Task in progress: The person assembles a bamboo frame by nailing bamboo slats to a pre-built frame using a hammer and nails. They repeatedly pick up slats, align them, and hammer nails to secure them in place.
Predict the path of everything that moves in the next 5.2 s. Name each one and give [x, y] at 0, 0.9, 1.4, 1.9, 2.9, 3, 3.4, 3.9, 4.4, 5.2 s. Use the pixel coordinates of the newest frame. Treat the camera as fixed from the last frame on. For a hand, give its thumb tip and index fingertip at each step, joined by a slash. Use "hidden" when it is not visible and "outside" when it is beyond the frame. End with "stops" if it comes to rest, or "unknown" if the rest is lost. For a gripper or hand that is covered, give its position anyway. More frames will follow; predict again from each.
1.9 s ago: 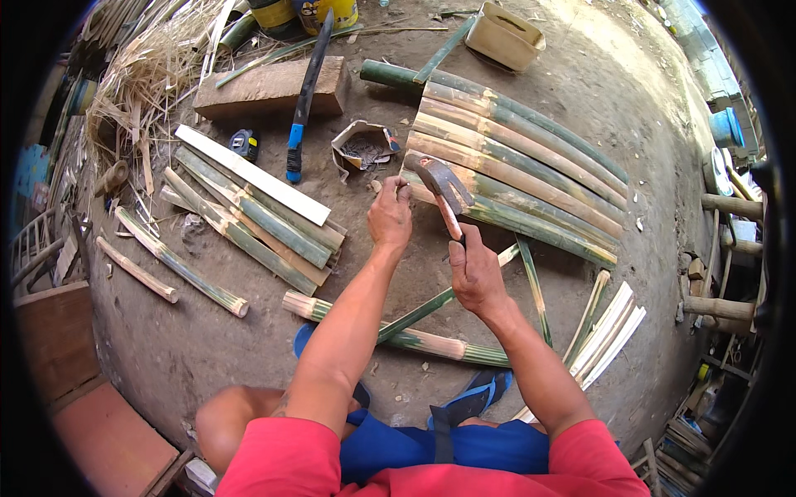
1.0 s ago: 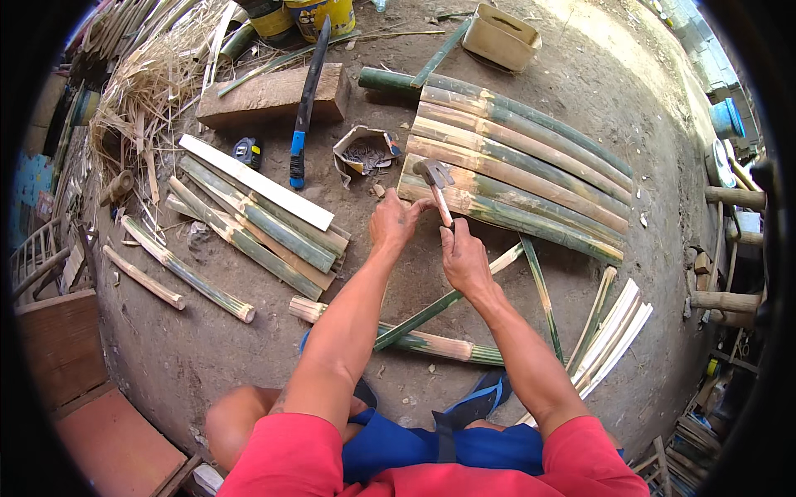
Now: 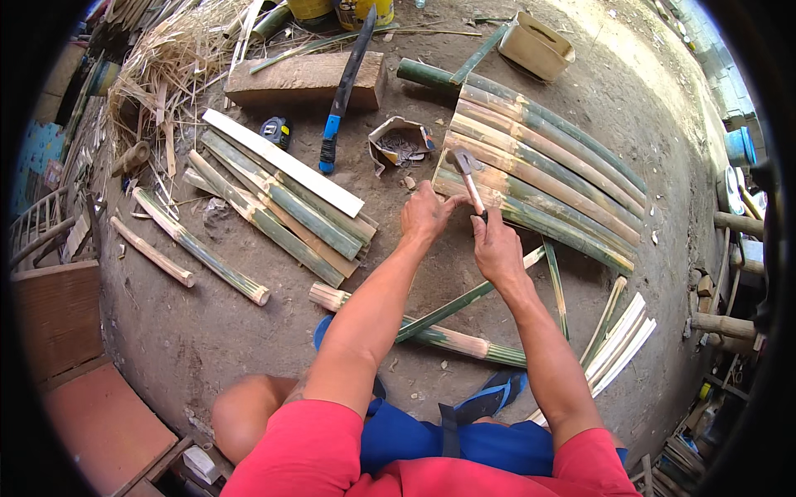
claw hammer: [475, 196] [391, 250] [399, 225] [408, 215] [621, 286] [621, 286] [620, 285] [620, 283] [576, 266] [543, 277]
green bamboo slat: [279, 194] [279, 194] [287, 185] [291, 185] [521, 236] [521, 237] [521, 237] [519, 234] [530, 240] [528, 241]
left hand: [463, 200]/[427, 195] [283, 226]/[255, 227] [321, 204]/[310, 199] [337, 207]/[328, 198] [524, 234]/[517, 238] [524, 235]/[516, 240] [527, 237]/[518, 243] [526, 232]/[522, 243] [416, 157]/[410, 149] [400, 145]/[399, 142]
right hand: [476, 221]/[488, 222] [382, 265]/[387, 256] [379, 234]/[392, 220] [383, 220]/[396, 205] [612, 280]/[619, 280] [612, 279]/[620, 278] [615, 277]/[621, 278] [614, 275]/[620, 276] [564, 270]/[570, 262] [530, 286]/[535, 280]

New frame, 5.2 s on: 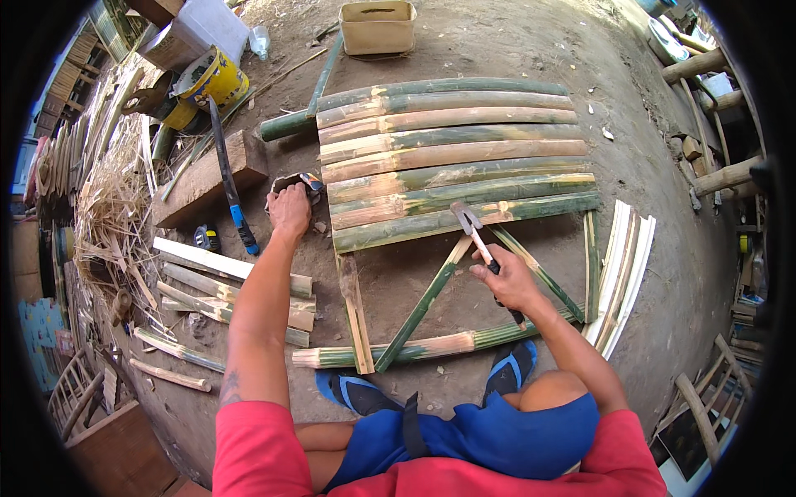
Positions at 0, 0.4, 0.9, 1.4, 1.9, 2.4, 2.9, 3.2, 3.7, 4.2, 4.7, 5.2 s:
claw hammer: [484, 251] [567, 223] [590, 204] [589, 202] [611, 247] [619, 246] [633, 241] [595, 251] [479, 254] [444, 253] [404, 257] [382, 253]
green bamboo slat: [468, 217] [468, 217] [460, 212] [465, 213] [475, 216] [483, 213] [486, 211] [485, 211] [469, 212] stops
left hand: [302, 197]/[301, 193] [292, 180]/[281, 180] [459, 162]/[458, 156] [580, 194]/[579, 187] [581, 206]/[577, 201] [574, 198]/[584, 183] [568, 198]/[583, 175] [569, 195]/[582, 170] [290, 198]/[288, 191] [292, 189]/[291, 190] [324, 233]/[319, 229] [346, 229]/[342, 228]
right hand: [472, 268]/[477, 258] [553, 230]/[558, 229] [576, 198]/[584, 206] [577, 200]/[583, 206] [607, 268]/[607, 260] [620, 252]/[616, 252] [617, 255]/[618, 250] [588, 265]/[590, 266] [492, 276]/[496, 268] [453, 281]/[464, 282] [412, 281]/[421, 278] [393, 275]/[397, 262]

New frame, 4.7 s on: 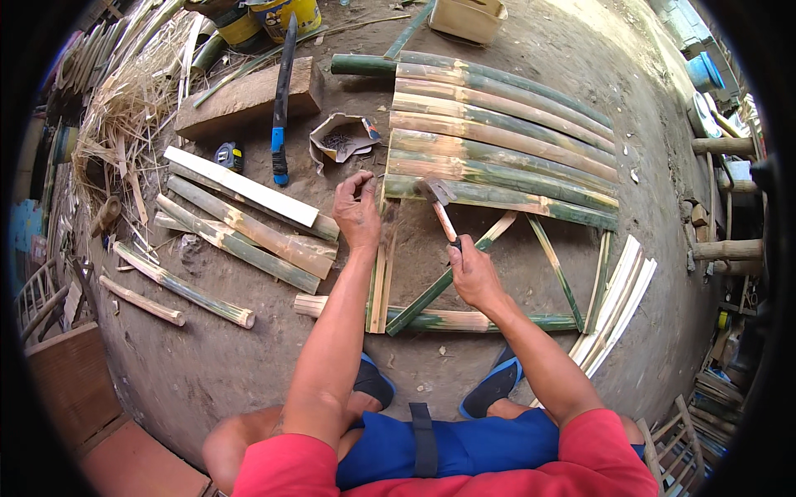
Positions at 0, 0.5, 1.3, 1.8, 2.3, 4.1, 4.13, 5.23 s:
claw hammer: [446, 224] [436, 210] [452, 214] [443, 176] [449, 214] [417, 249] [417, 249] [599, 187]
green bamboo slat with white inner face: [240, 185] [240, 185] [240, 185] [240, 185] [240, 185] [252, 200] [251, 202] [482, 160]
left hand: [371, 179]/[366, 174] [394, 182]/[389, 180] [414, 197]/[383, 203] [413, 191]/[382, 199] [416, 197]/[384, 205] [353, 209]/[337, 224] [358, 209]/[342, 224] [478, 165]/[470, 159]
right hand: [449, 248]/[457, 249] [443, 234]/[448, 223] [452, 223]/[455, 210] [450, 212]/[455, 209] [439, 224]/[452, 222] [399, 268]/[402, 257] [400, 264]/[403, 253] [589, 202]/[591, 195]

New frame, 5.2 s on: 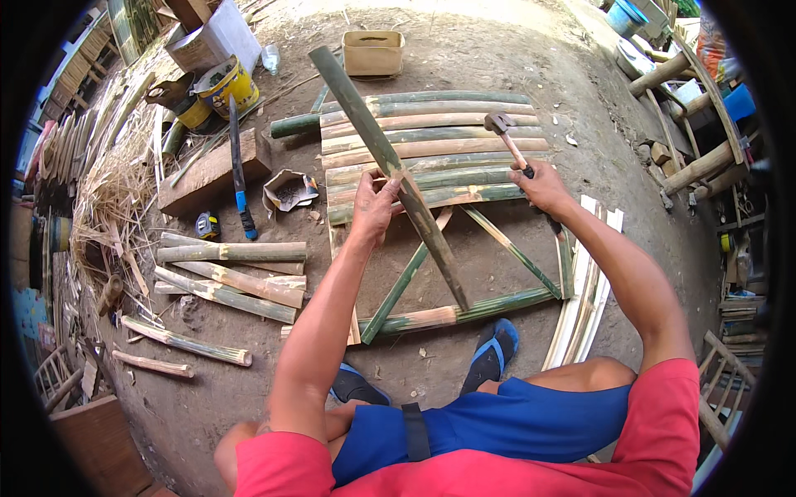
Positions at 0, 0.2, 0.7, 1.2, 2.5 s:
claw hammer: [519, 159] [556, 187] [563, 207] [562, 206] [421, 193]
green bamboo slat with white inner face: [394, 171] [444, 194] [478, 209] [483, 205] [422, 194]
left hand: [393, 177]/[389, 175] [432, 197]/[419, 194] [446, 216]/[443, 224] [431, 216]/[437, 229] [291, 192]/[291, 190]
right hand: [511, 175]/[515, 169] [548, 203]/[554, 199] [554, 208]/[564, 207] [550, 208]/[557, 215] [419, 208]/[425, 200]

